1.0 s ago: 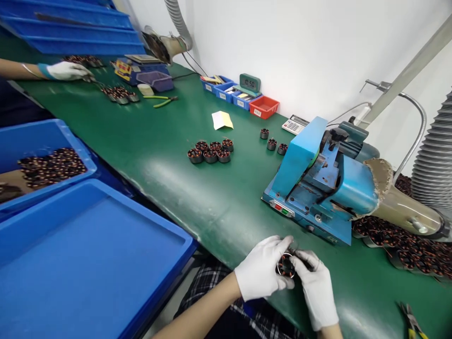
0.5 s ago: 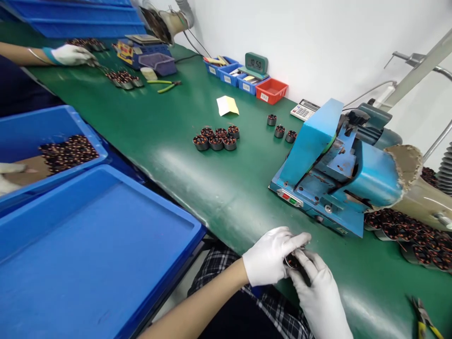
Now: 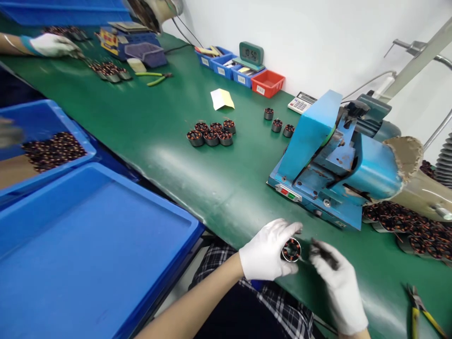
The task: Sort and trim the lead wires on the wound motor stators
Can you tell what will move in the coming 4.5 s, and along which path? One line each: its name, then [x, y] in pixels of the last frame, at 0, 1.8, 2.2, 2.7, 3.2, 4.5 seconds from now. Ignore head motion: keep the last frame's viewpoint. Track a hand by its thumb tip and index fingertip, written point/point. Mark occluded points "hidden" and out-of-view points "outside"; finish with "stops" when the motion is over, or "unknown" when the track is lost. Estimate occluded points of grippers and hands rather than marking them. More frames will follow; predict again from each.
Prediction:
copper-wound motor stator: [291, 250] hidden [298, 254] [297, 255] [299, 255] [306, 258]
left hand: [294, 270]/[301, 226] [358, 326]/[356, 259] [311, 290]/[317, 232] [298, 286]/[315, 236] [299, 263]/[306, 253] [299, 262]/[303, 260]

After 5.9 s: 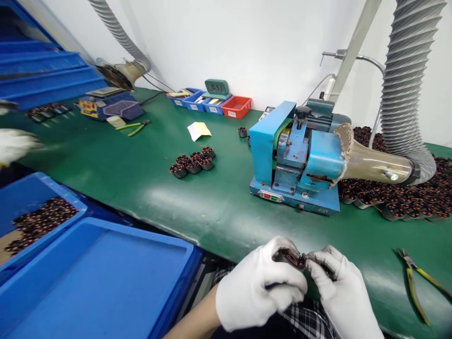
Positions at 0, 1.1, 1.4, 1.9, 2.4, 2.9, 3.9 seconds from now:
copper-wound motor stator: [288, 259] [278, 261] [274, 250] [269, 243] hidden hidden [290, 252]
yellow-handled cutting pliers: [411, 266] [411, 266] [411, 266] [374, 270] [340, 273] [309, 276] [382, 267]
left hand: [293, 287]/[307, 286] [280, 263]/[285, 246] [280, 267]/[280, 242] [287, 266]/[283, 242] [284, 255]/[288, 254] [284, 255]/[286, 252] [284, 261]/[296, 256]
right hand: [311, 259]/[305, 264] [286, 252]/[292, 265] [296, 249]/[289, 254] unknown

